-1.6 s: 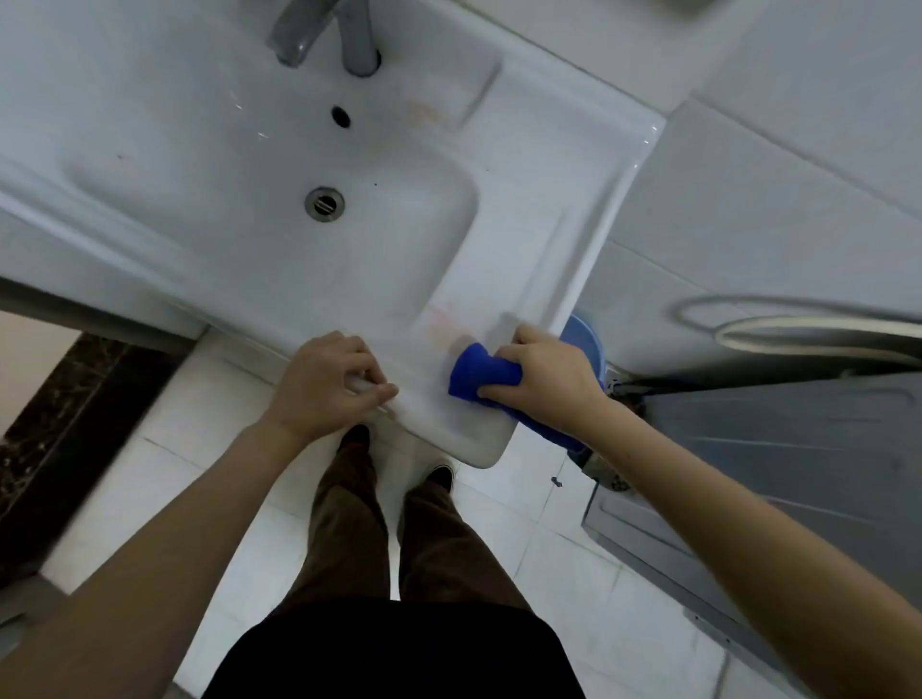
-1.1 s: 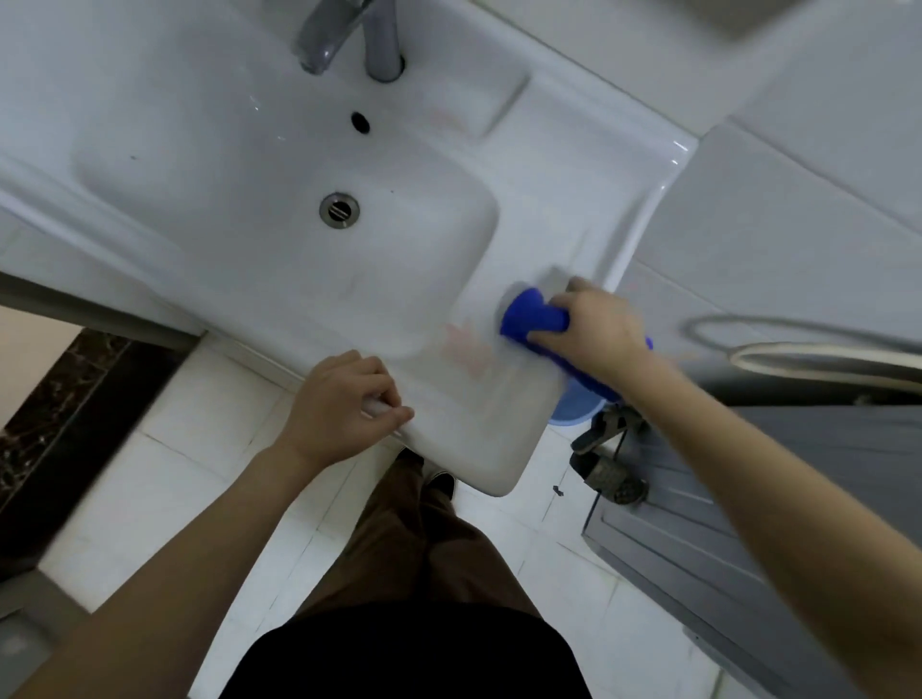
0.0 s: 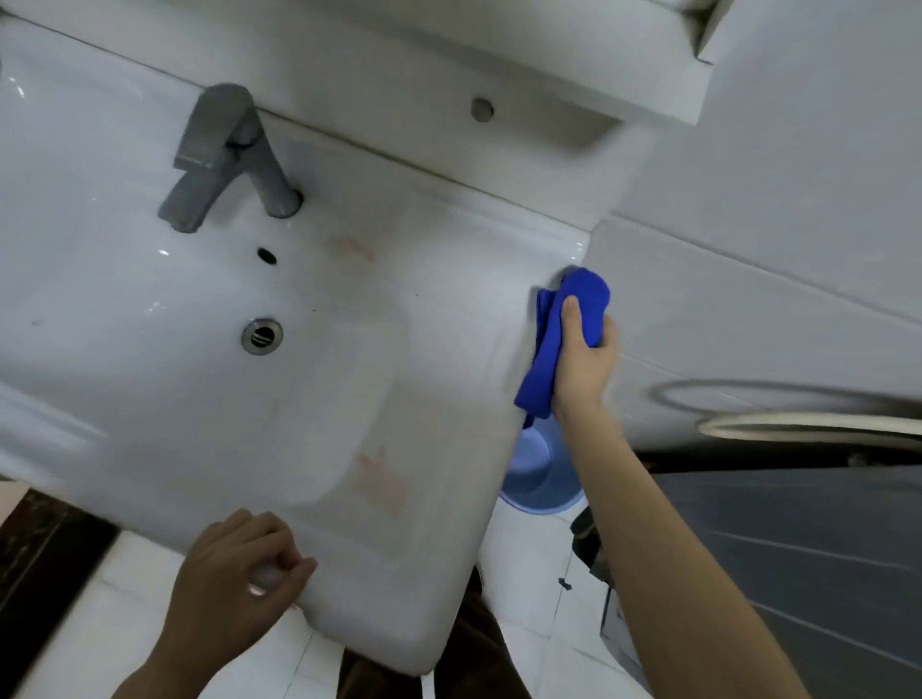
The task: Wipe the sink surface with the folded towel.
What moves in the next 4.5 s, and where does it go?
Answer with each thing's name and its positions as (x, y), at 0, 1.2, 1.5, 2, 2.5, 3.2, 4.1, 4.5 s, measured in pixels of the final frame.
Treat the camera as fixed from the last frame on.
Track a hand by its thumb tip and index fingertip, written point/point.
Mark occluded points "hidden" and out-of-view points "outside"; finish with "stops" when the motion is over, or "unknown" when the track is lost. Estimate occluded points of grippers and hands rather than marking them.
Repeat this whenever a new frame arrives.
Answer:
folded blue towel: (562, 334) (542, 376) (509, 477) (440, 628) (416, 662) (438, 666) (337, 628) (343, 626)
left hand: (310, 556)/(285, 571) (312, 547)/(288, 563) (311, 553)/(287, 567) (306, 561)/(279, 577) (291, 584)/(285, 582) (286, 588)/(286, 583) (274, 583)/(293, 559) (45, 529)/(61, 499)
right hand: (573, 301)/(573, 314) (534, 350)/(552, 369) (492, 452)/(518, 466) (417, 606)/(452, 609) (406, 626)/(427, 662) (440, 638)/(453, 677) (331, 612)/(361, 630) (337, 610)/(362, 636)

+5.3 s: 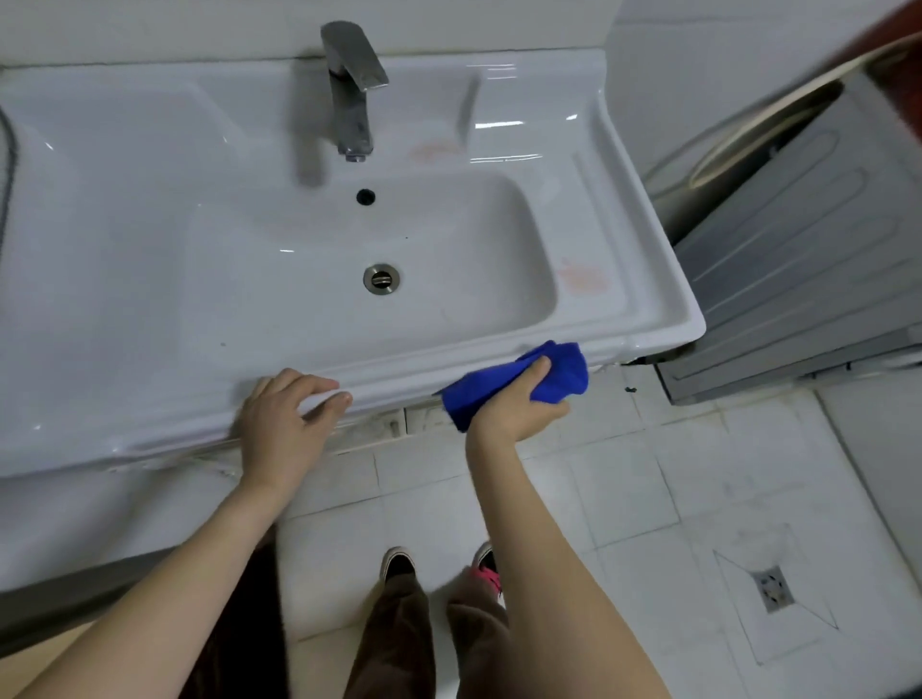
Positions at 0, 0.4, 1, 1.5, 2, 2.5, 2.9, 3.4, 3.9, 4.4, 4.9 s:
folded blue towel: (516, 380) (530, 369) (458, 375) (436, 384) (437, 384) (387, 388) (314, 403) (270, 413) (203, 425) (126, 441) (137, 445)
left hand: (342, 398)/(335, 394) (342, 397)/(336, 397) (343, 395)/(337, 393) (346, 394)/(342, 393) (338, 399)/(337, 390) (132, 435)/(133, 427) (129, 434)/(134, 427) (133, 434)/(131, 425) (120, 443)/(124, 423) (1, 475)/(20, 443) (6, 474)/(19, 448)
right hand: (546, 361)/(543, 379) (574, 347)/(568, 376) (473, 352)/(487, 381) (452, 360)/(462, 388) (446, 362)/(459, 392) (381, 373)/(406, 386) (298, 399)/(322, 399) (247, 409)/(288, 405) (176, 425)/(226, 419) (108, 429)/(153, 426) (114, 425)/(163, 432)

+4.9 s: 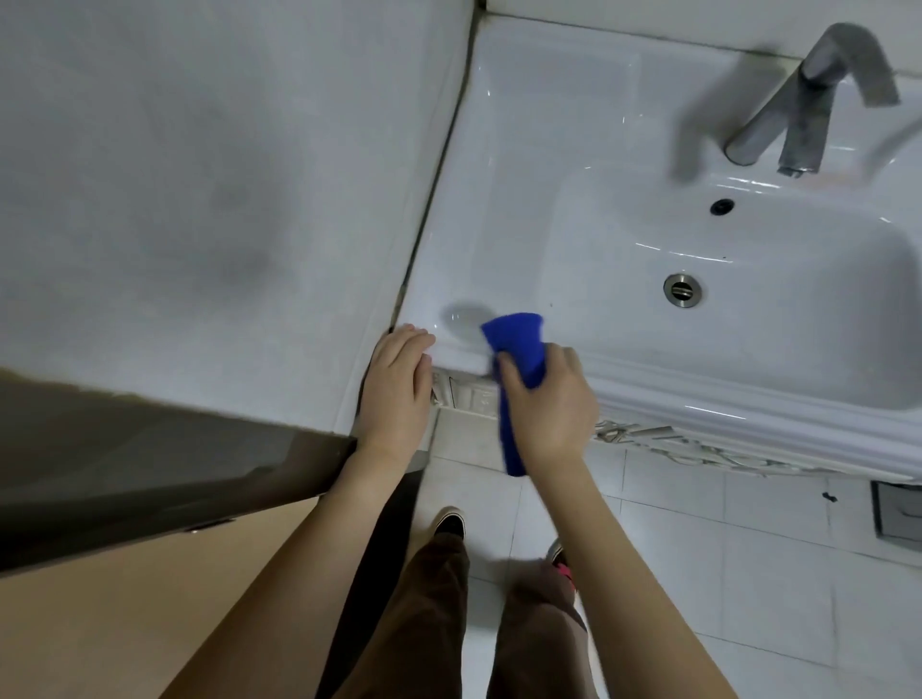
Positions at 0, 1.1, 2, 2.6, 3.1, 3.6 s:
folded blue towel: (516, 375) (655, 394) (713, 413) (686, 301) (588, 265) (589, 232)
left hand: (420, 356)/(427, 339) (485, 370)/(465, 346) (503, 375)/(486, 357) (532, 256)/(526, 221) (526, 241)/(526, 215) (526, 241)/(523, 212)
right hand: (511, 352)/(534, 372) (656, 374)/(670, 395) (711, 391)/(727, 413) (692, 249)/(682, 280) (587, 246)/(600, 254) (584, 215)/(598, 219)

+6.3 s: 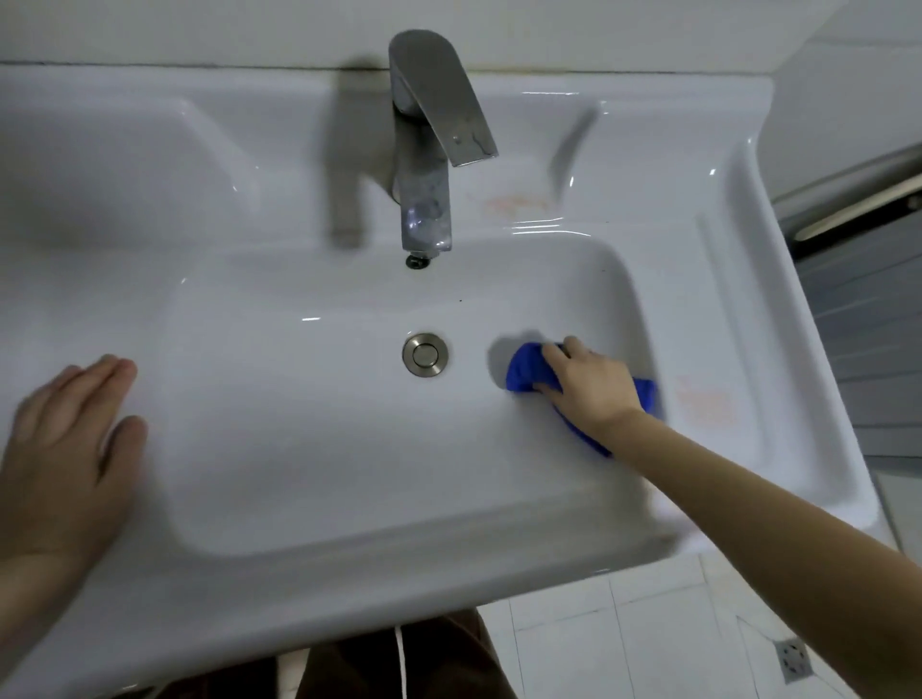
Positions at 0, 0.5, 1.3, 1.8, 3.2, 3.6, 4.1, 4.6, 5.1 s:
folded blue towel: (555, 383) (299, 374) (468, 318) (575, 229) (439, 487) (428, 513) (679, 461) (680, 422) (632, 391)
left hand: (126, 414)/(122, 354) (125, 419)/(121, 368) (126, 415)/(126, 368) (128, 418)/(123, 367) (118, 421)/(115, 367) (212, 414)/(222, 367) (509, 521)/(506, 492) (523, 522)/(518, 493) (520, 515)/(517, 486)
right hand: (541, 375)/(555, 353) (289, 355)/(312, 332) (481, 303)/(498, 298) (604, 211)/(618, 217) (415, 473)/(443, 468) (399, 497)/(432, 499) (665, 465)/(662, 421) (673, 432)/(666, 399) (620, 387)/(631, 362)

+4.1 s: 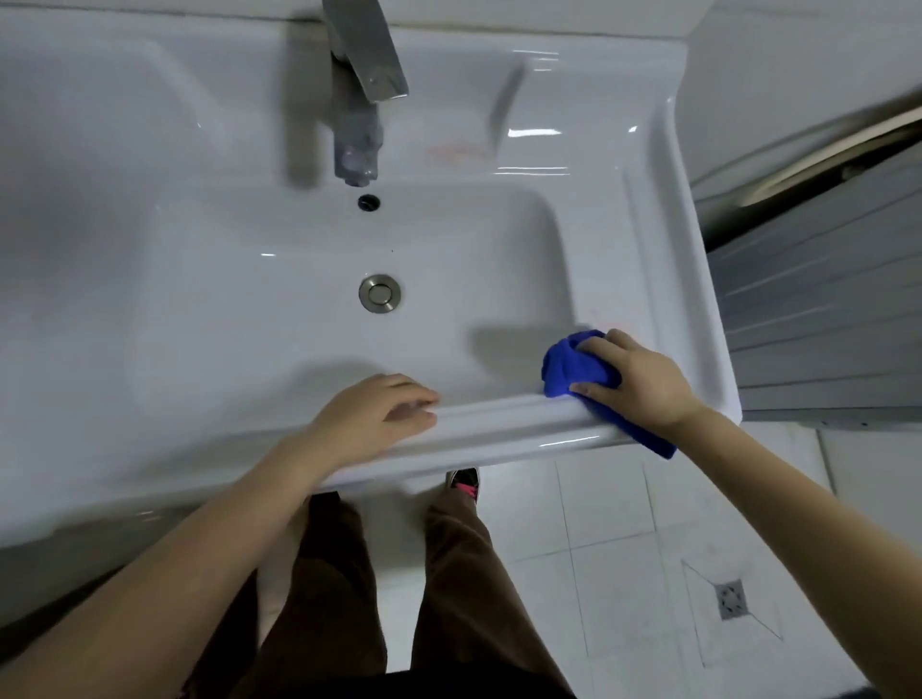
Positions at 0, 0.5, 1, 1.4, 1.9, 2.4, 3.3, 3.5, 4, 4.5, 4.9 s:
folded blue towel: (588, 378) (590, 344) (556, 321) (472, 139) (428, 144) (416, 161) (402, 178) (461, 168) (430, 209) (406, 283) (282, 182)
left hand: (435, 417)/(439, 399) (444, 414)/(448, 399) (443, 410)/(446, 392) (442, 413)/(444, 386) (441, 411)/(442, 385) (440, 409)/(440, 386) (435, 407)/(437, 388) (437, 409)/(439, 386) (436, 406)/(437, 384) (380, 390)/(376, 367) (257, 421)/(259, 413)
right hand: (575, 380)/(578, 346) (580, 351)/(581, 327) (545, 317)/(556, 296) (471, 124)/(488, 120) (413, 131)/(433, 140) (404, 147)/(420, 148) (396, 140)/(410, 151) (450, 149)/(464, 150) (410, 191)/(421, 189) (385, 244)/(404, 269) (266, 156)/(292, 164)

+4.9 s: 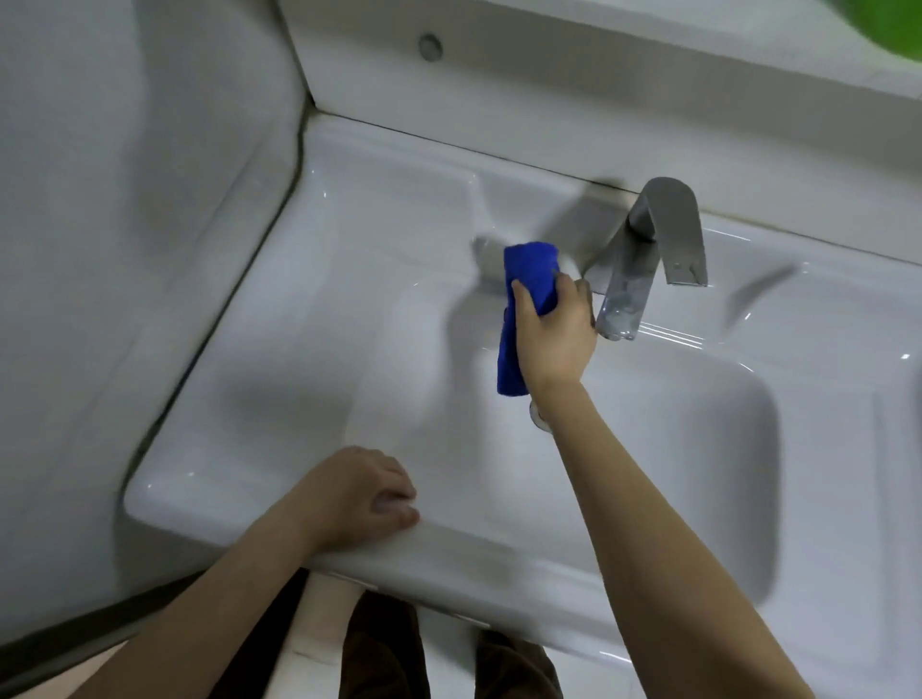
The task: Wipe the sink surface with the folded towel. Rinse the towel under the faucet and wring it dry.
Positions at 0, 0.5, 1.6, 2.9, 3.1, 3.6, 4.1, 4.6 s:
folded blue towel: (524, 306) (556, 290) (488, 281) (671, 601) (694, 542) (724, 446) (685, 447) (572, 398)
left hand: (418, 510)/(413, 496) (418, 510)/(418, 487) (402, 486)/(395, 496) (446, 489)/(465, 480) (558, 402)/(562, 386) (694, 249)/(692, 268) (702, 224)/(693, 238) (517, 312)/(523, 328)
right hand: (525, 284)/(537, 292) (559, 270)/(584, 283) (485, 261)/(503, 268) (682, 558)/(720, 543) (705, 511)/(735, 492) (726, 423)/(744, 402) (691, 423)/(706, 408) (587, 371)/(589, 370)

